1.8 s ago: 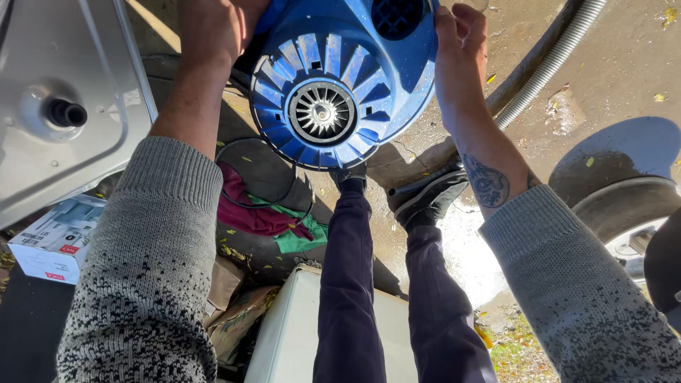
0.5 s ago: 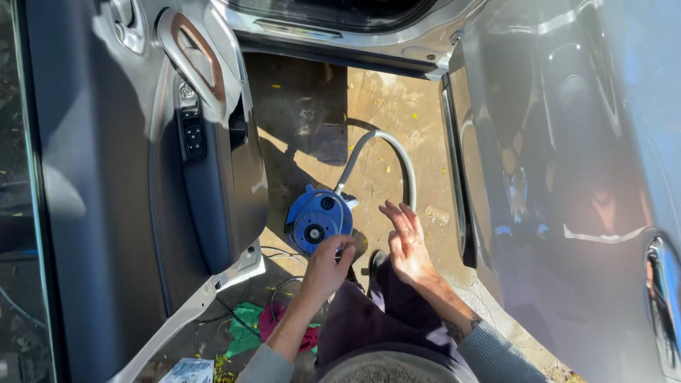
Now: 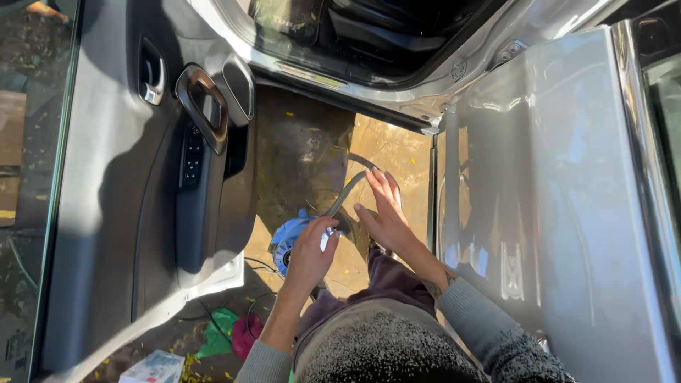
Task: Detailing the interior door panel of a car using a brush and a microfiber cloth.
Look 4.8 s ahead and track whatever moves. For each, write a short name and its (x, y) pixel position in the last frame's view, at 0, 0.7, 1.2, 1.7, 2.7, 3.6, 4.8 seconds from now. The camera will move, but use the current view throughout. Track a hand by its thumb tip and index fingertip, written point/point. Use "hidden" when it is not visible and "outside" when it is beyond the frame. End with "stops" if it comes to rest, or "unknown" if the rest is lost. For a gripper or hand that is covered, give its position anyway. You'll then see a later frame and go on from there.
black detailing brush: hidden hidden hidden hidden (294, 100) (185, 181) (190, 147)
left hand: (336, 240)/(333, 227) (324, 175)/(322, 168) (328, 63)/(328, 56) (335, 53)/(335, 47) (289, 87)/(286, 85) (182, 166)/(179, 163) (192, 141)/(187, 136)
right hand: (357, 211)/(370, 175) (385, 137)/(396, 112) (399, 32)/(411, 16) (440, 38)/(450, 30) (312, 94)/(304, 84) (248, 107)/(232, 97) (252, 99)/(233, 89)

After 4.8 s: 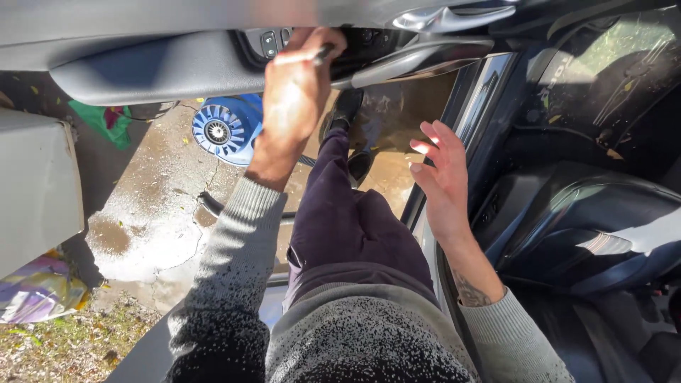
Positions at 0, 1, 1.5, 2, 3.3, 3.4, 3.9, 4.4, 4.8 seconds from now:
black detailing brush: (322, 52) (366, 65) (356, 52) (261, 83) (340, 95) (337, 97) (328, 94) (323, 88) (335, 94)
left hand: (336, 52)/(345, 45) (341, 74)/(362, 42) (328, 69)/(347, 36) (262, 78)/(264, 62) (333, 88)/(343, 82) (322, 92)/(336, 86) (324, 90)/(334, 89) (312, 89)/(319, 80) (345, 87)/(345, 85)
right hand: (414, 168)/(436, 123) (416, 165)/(435, 121) (426, 172)/(447, 128) (436, 168)/(453, 127) (434, 170)/(454, 125) (436, 171)/(456, 126) (431, 181)/(449, 139) stops

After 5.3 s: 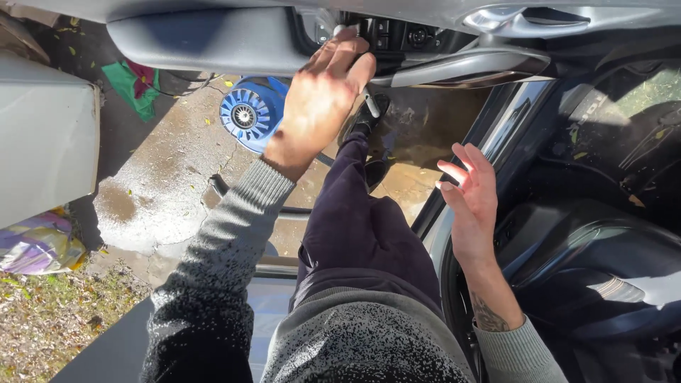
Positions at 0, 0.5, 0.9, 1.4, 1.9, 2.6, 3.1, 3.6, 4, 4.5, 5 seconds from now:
black detailing brush: (365, 90) (198, 79) (277, 71) (248, 73) (162, 67) (301, 87) (137, 77) (280, 33) (311, 23) (345, 26) (425, 131)
left hand: (347, 78)/(356, 65) (229, 66)/(236, 50) (258, 61)/(259, 48) (223, 61)/(214, 41) (168, 59)/(167, 46) (262, 74)/(263, 57) (153, 51)/(153, 62) (318, 41)/(311, 47) (344, 39)/(340, 43) (368, 42)/(368, 44) (429, 124)/(438, 123)
right hand: (445, 187)/(470, 145) (430, 182)/(453, 138) (385, 179)/(404, 128) (362, 175)/(367, 117) (385, 163)/(401, 100) (403, 167)/(422, 110) (439, 163)/(470, 106) (451, 186)/(486, 142) (447, 189)/(484, 147) (430, 188)/(464, 151) (441, 199)/(474, 169)

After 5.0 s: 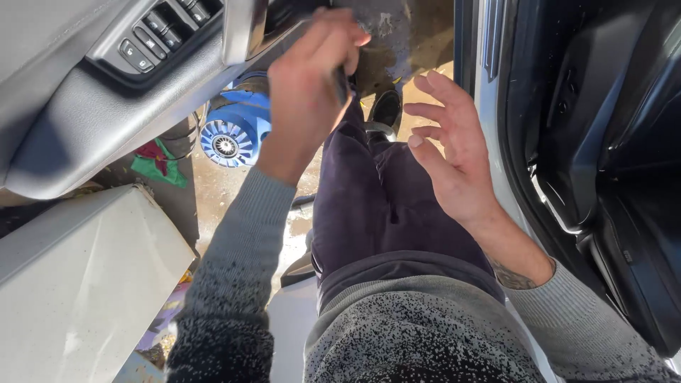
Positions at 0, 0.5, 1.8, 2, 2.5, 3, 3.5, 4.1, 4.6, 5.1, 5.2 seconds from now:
black detailing brush: (340, 74) (327, 36) (131, 60) (170, 42) (163, 73) (137, 83) (157, 78) (155, 77) (260, 154) (291, 61) (289, 35)
left hand: (341, 62)/(347, 54) (334, 46)/(333, 49) (194, 26)/(195, 33) (197, 24)/(201, 19) (202, 31)/(201, 32) (185, 39)/(180, 37) (190, 43)/(186, 31) (184, 33)/(180, 34) (294, 202)/(282, 187) (347, 109)/(340, 108) (343, 78)/(331, 68)
right hand: (412, 139)/(432, 75) (425, 144)/(447, 80) (356, 111)/(355, 44) (325, 67)/outside (325, 56)/(303, 12) (325, 58)/(301, 13) (322, 64)/(299, 39) (321, 69)/(311, 80) (289, 144)/(273, 117) (299, 35)/outside (336, 42)/(329, 23)

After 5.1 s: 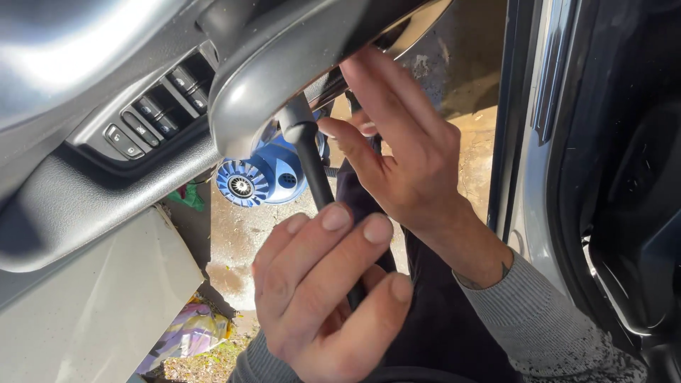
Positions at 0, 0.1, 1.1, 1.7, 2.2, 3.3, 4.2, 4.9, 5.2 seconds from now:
black detailing brush: (317, 181) (318, 144) (305, 179) (312, 164) (395, 190) (162, 199) (183, 144) (199, 162) (212, 137)
left hand: (391, 246)/(385, 264) (388, 199)/(374, 199) (353, 154)/(358, 167) (365, 169)/(361, 215) (433, 195)/(402, 213) (159, 177)/(161, 208) (198, 141)/(183, 173) (226, 216)/(208, 236) (241, 207)/(223, 227)
right hand: (331, 127)/(342, 82) (379, 136)/(373, 120) (442, 143)/(480, 131) (460, 141)/(498, 122) (447, 157)/(485, 141) (407, 276)/(431, 286) (421, 308)/(440, 316) (434, 325)/(452, 334) (441, 321)/(464, 324)

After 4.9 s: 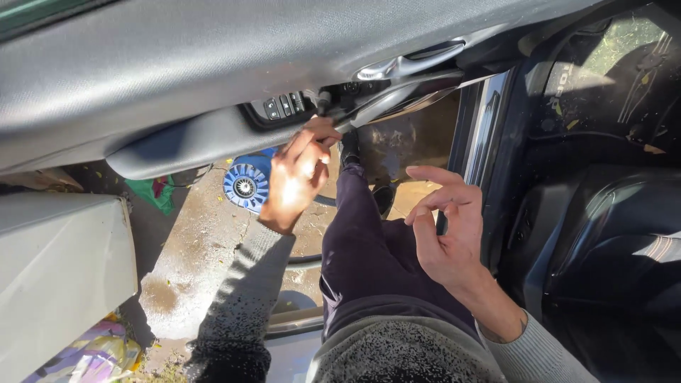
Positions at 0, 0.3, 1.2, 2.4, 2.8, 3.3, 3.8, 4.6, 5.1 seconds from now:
black detailing brush: (321, 115) (337, 104) (315, 112) (333, 114) (323, 120) (412, 117) (441, 130) (385, 111) (400, 99)
left hand: (314, 151)/(313, 153) (328, 146)/(325, 149) (323, 148)/(333, 138) (306, 126)/(305, 137) (293, 137)/(293, 139) (416, 186)/(430, 188) (468, 173)/(485, 174) (488, 142)/(485, 142) (468, 154)/(454, 157)
right hand: (423, 210)/(437, 196) (428, 206)/(443, 190) (441, 210)/(460, 197) (458, 219)/(480, 208) (473, 240)/(498, 232) (475, 248)/(503, 244) (495, 250)/(526, 249) (516, 254)/(552, 252) (490, 245)/(518, 241)

